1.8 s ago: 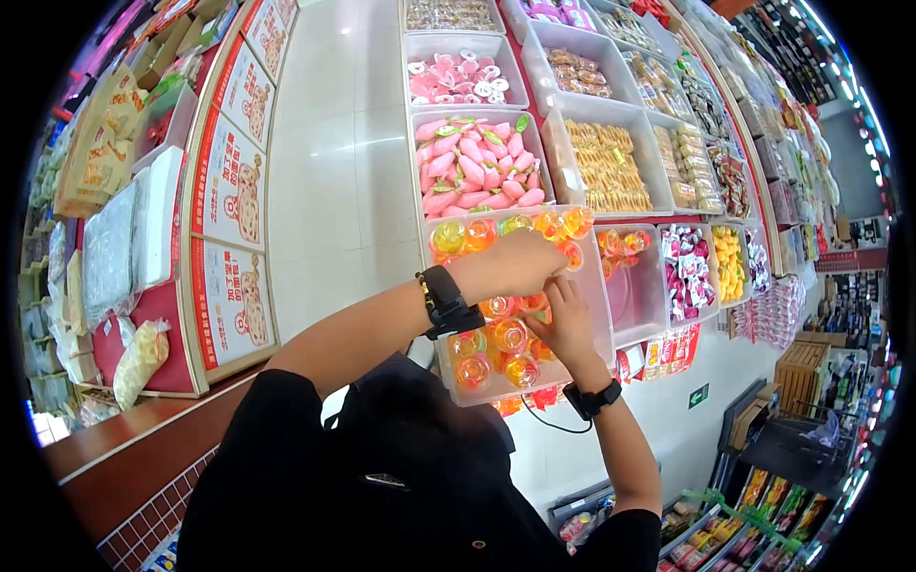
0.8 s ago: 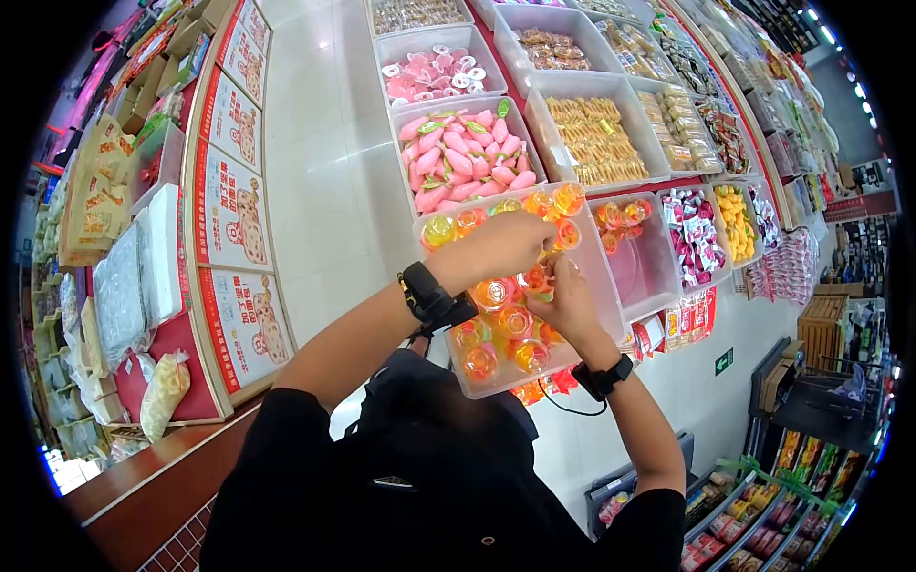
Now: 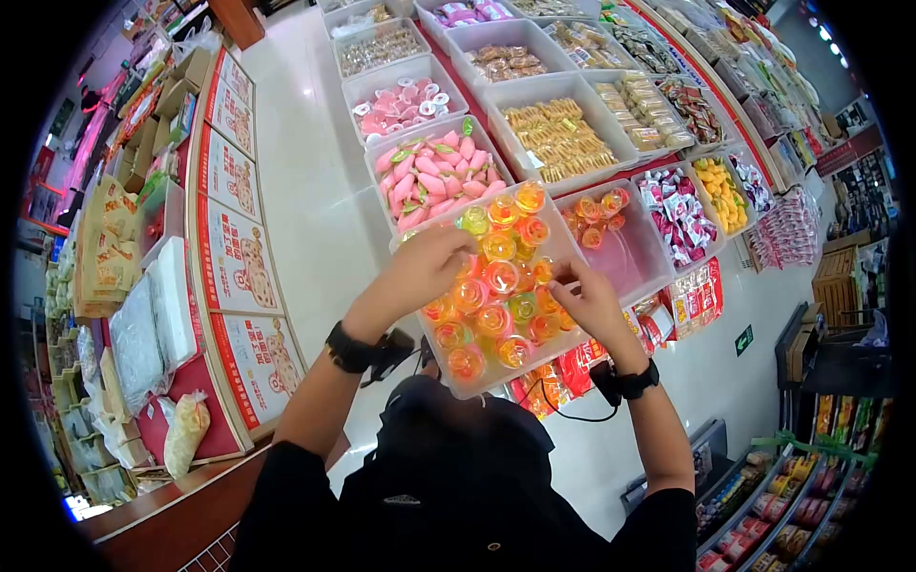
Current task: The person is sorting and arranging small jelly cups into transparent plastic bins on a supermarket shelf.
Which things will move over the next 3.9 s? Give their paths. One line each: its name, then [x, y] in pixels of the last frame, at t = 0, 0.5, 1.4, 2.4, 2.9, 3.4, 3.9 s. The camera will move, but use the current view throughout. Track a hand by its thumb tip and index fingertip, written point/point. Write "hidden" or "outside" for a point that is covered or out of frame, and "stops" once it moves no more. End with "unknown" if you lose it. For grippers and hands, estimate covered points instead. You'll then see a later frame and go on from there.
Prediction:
left hand: [462, 255]/[469, 249] [465, 391]/[474, 383] [577, 467]/[586, 461] [610, 262]/[596, 248] [583, 252]/[563, 236] [604, 261]/[597, 252] [639, 313]/[622, 277]
right hand: [552, 285]/[557, 273] [558, 408]/[560, 386] [650, 555]/[646, 543] [643, 274]/[639, 266] [586, 252]/[585, 230] [610, 258]/[612, 239] [630, 275]/[625, 240]

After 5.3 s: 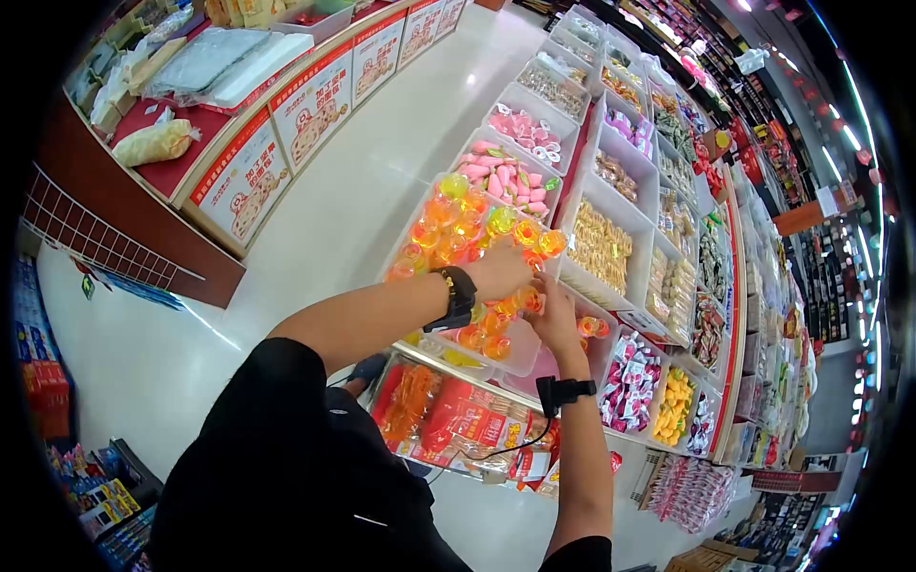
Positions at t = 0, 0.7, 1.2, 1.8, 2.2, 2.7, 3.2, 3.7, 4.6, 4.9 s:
left hand: [516, 281]/[517, 279] [522, 280]/[526, 279] [507, 281]/[526, 278] [462, 328]/[481, 328] [455, 339]/[460, 334] [500, 353]/[511, 349] [553, 368]/[557, 350] [537, 355]/[532, 333] [546, 364]/[546, 356] [557, 380]/[564, 366]
right hand: [522, 314]/[538, 274] [524, 313]/[536, 284] [522, 316]/[534, 286] [569, 367]/[582, 348] [564, 391]/[571, 375] [572, 392]/[576, 380] [558, 382]/[566, 370] [541, 358]/[562, 339] [541, 352]/[557, 347] [530, 385]/[535, 375]

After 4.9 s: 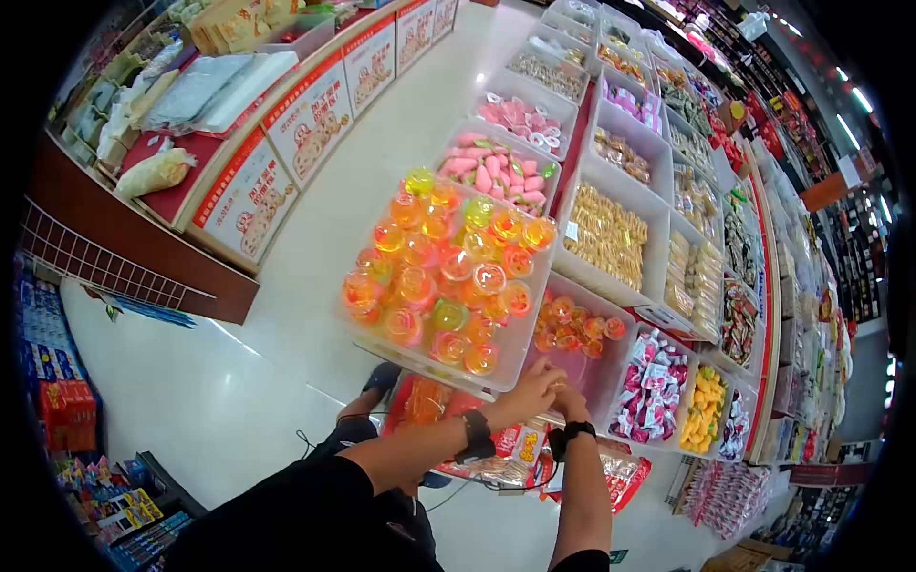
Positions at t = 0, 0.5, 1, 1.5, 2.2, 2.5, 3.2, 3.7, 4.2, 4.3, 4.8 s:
orange jelly cup: hidden [526, 440] [472, 295] hidden hidden hidden hidden hidden hidden hidden hidden
orange jelly cup: hidden [592, 385] [511, 340] [498, 329] stops
left hand: [556, 391]/[565, 375] [530, 446]/[544, 429] [457, 302]/[481, 291] [453, 320]/[490, 293] [459, 311]/[464, 306] [466, 308]/[476, 303] [435, 317]/[461, 310] stops
right hand: [537, 395]/[544, 383] [580, 395]/[603, 374] [499, 359]/[519, 314] [490, 351]/[506, 316] [484, 348]/[501, 316] [489, 344]/[513, 300] [487, 345]/[517, 293] [489, 347]/[503, 307] [489, 347]/[494, 317] [483, 348]/[495, 314] [489, 344]/[502, 307]

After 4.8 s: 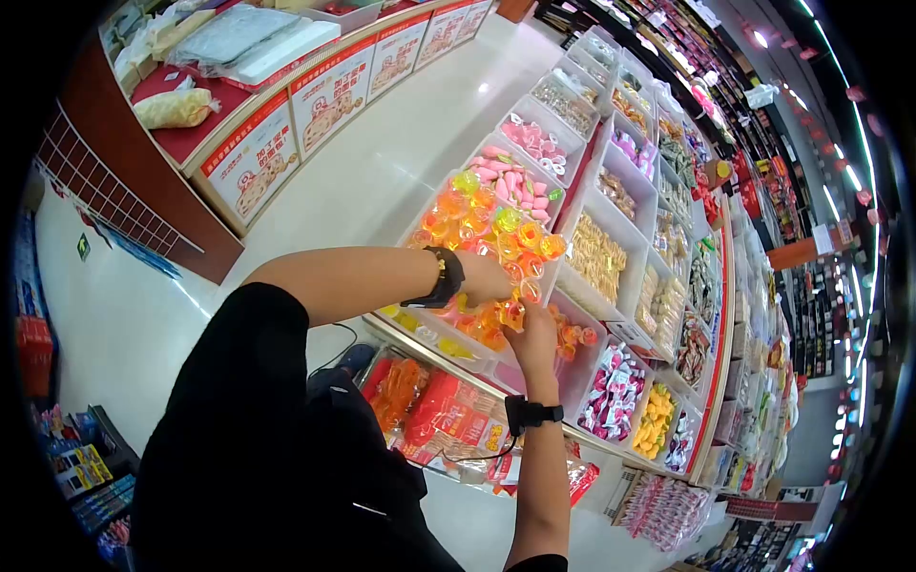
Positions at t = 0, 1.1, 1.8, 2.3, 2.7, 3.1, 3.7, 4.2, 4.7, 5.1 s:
right hand: [505, 329]/[521, 299] [505, 328]/[519, 301] [522, 327]/[518, 299] [517, 327]/[516, 298] [515, 328]/[515, 297] [512, 328]/[514, 297] [509, 328]/[512, 298] [508, 328]/[514, 303] [498, 322]/[512, 302] [509, 306]/[517, 295]

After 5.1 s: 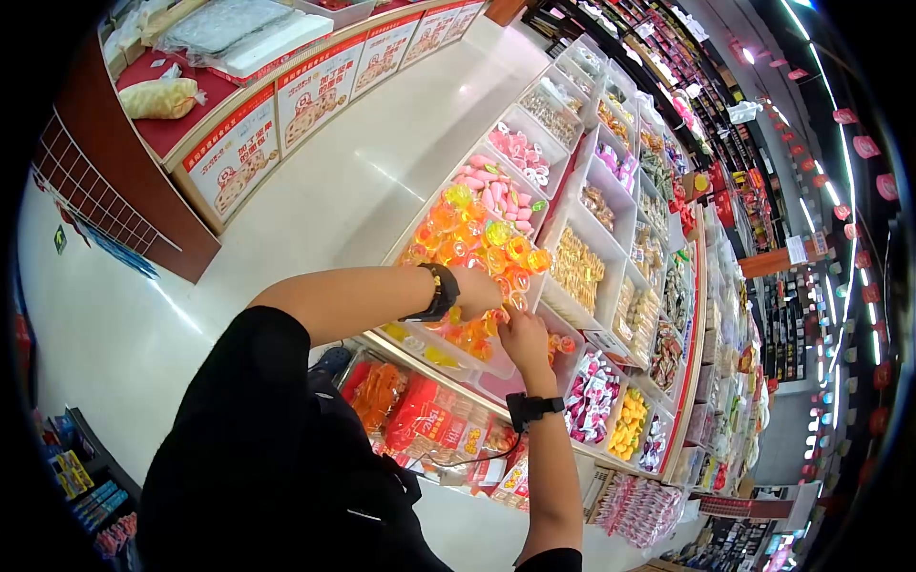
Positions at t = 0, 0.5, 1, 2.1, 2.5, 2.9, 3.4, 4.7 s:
left hand: [462, 315]/[470, 306] [459, 315]/[467, 309] [460, 316]/[484, 308] [466, 322]/[496, 312] [464, 323]/[493, 311] [465, 324]/[491, 311] [465, 326]/[494, 315] [468, 323]/[497, 318]
right hand: [498, 319]/[505, 309] [528, 331]/[530, 324] [488, 432]/[487, 425] [458, 460]/[456, 455] stops

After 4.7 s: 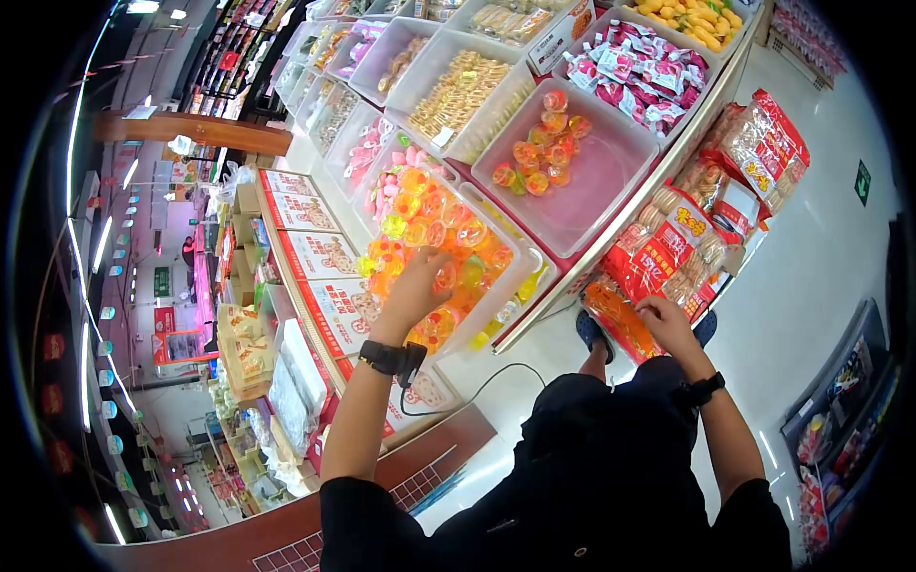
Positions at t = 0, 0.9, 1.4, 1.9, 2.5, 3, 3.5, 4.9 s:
left hand: [451, 292]/[450, 257] [452, 288]/[453, 257] [455, 291]/[455, 257] [458, 285]/[451, 251] [460, 281]/[436, 266] [463, 287]/[438, 265] [450, 281]/[433, 250] [483, 244]/[457, 239]
right hand: [644, 312]/[640, 309] [648, 315]/[644, 315] [650, 313]/[646, 313] [651, 313]/[648, 313] [649, 316]/[645, 317] [650, 318]/[646, 319] [650, 318]/[647, 318] [671, 320]/[667, 319]

